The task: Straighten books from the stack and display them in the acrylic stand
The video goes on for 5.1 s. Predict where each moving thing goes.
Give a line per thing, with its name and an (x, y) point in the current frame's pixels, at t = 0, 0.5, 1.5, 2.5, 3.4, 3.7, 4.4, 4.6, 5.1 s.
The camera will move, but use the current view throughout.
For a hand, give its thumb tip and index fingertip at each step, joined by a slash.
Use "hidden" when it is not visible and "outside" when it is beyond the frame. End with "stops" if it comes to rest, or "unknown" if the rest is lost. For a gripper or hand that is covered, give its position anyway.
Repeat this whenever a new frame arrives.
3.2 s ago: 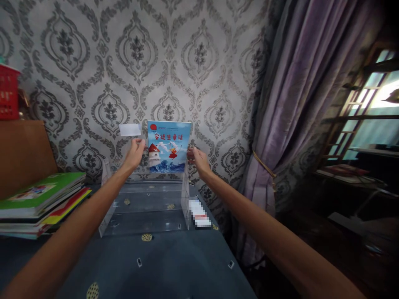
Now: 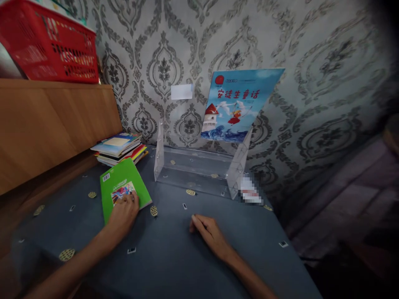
green Journey to the West book: (124, 190) (131, 206) (192, 237) (210, 246) outside outside (218, 238) (212, 225) (205, 233)
left hand: (127, 202)/(133, 192) (154, 213)/(153, 213) (164, 215)/(159, 212) (186, 210)/(190, 209) outside/(183, 257) outside/(173, 282) (177, 213)/(180, 224) (183, 199)/(185, 204) (182, 212)/(171, 219)
right hand: (192, 215)/(192, 233) (192, 216)/(191, 233) (208, 209)/(202, 213) (215, 234)/(212, 214) (227, 290)/(220, 255) outside/(223, 270) (309, 284)/(255, 251) (254, 243)/(242, 229) (240, 235)/(233, 235)

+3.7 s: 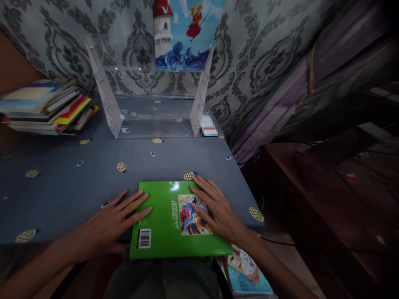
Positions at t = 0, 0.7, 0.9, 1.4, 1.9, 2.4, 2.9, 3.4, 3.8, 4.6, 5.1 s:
green Journey to the West book: (180, 217) (182, 167) (177, 159) (173, 168) (172, 171) (172, 171) (172, 171) (177, 184) stops
left hand: (132, 247)/(151, 210) (140, 159)/(148, 168) (145, 145)/(151, 151) (149, 158)/(141, 168) (166, 158)/(167, 150) (164, 156)/(169, 149) (164, 156)/(170, 149) (162, 160)/(157, 163) (156, 154)/(155, 158) (154, 151)/(154, 153) (159, 151)/(166, 149)
right hand: (195, 206)/(189, 187) (243, 172)/(211, 167) (210, 160)/(202, 155) (200, 160)/(196, 163) (183, 157)/(175, 151) (194, 162)/(191, 152) (206, 185)/(206, 175) (197, 160)/(192, 151) (193, 159)/(188, 151) (170, 153)/(169, 148) (181, 151)/(179, 146)

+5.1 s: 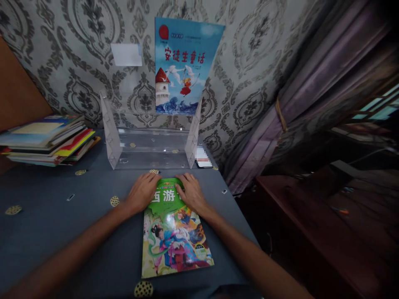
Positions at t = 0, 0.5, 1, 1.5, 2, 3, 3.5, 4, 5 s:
green Journey to the West book: (173, 222) (173, 222) (173, 222) (173, 215) (161, 208) (155, 206) stops
left hand: (155, 184)/(162, 181) (151, 179)/(156, 176) (170, 211)/(173, 198) (188, 279)/(204, 245) (140, 235)/(169, 244) (156, 230)/(171, 217) (186, 207)/(186, 192) stops
right hand: (177, 184)/(175, 178) (177, 183)/(175, 178) (178, 182)/(175, 177) (179, 181)/(176, 176) (189, 172)/(186, 178) (193, 180)/(188, 186) (196, 178)/(191, 185) (195, 179)/(190, 186) (205, 175)/(196, 182)

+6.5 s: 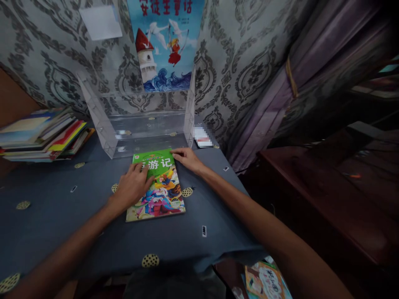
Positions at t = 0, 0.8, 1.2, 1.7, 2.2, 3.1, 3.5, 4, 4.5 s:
left hand: (152, 176)/(149, 167) (178, 217)/(177, 192) (176, 211)/(178, 192) (177, 211)/(179, 193) (176, 211)/(177, 194) (147, 175)/(146, 164) (135, 165)/(133, 156) (136, 166)/(138, 164) (137, 148)/(139, 152)
right hand: (172, 155)/(167, 153) (180, 183)/(170, 177) (182, 182)/(174, 178) (182, 183)/(174, 182) (173, 204)/(172, 174) (161, 175)/(161, 159) (162, 169)/(163, 157) (163, 168)/(166, 155) (178, 148)/(171, 152)

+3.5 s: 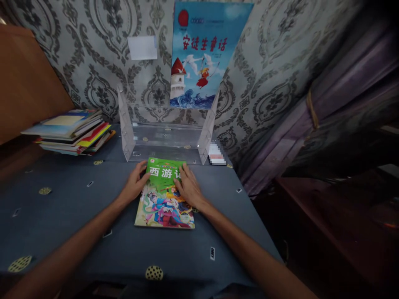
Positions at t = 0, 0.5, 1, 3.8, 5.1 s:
green Journey to the West book: (165, 191) (167, 197) (172, 188) (179, 178) (203, 100)
left hand: (151, 171)/(149, 162) (152, 172)/(153, 171) (158, 156)/(158, 159) (162, 175)/(160, 168) (163, 101)/(169, 121)
right hand: (174, 179)/(176, 167) (176, 178)/(179, 166) (196, 162)/(186, 164) (202, 185)/(199, 177) (234, 105)/(220, 104)

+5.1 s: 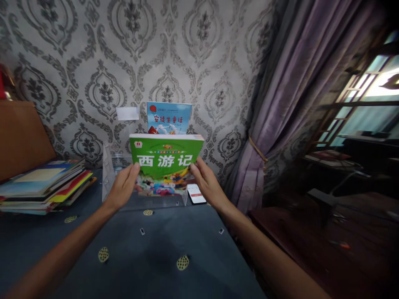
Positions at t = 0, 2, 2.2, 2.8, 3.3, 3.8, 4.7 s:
green Journey to the West book: (165, 166) (169, 145) stops
left hand: (139, 163)/(146, 174) (152, 138)/(155, 147) (151, 140)/(150, 151) (152, 143)/(147, 143) stops

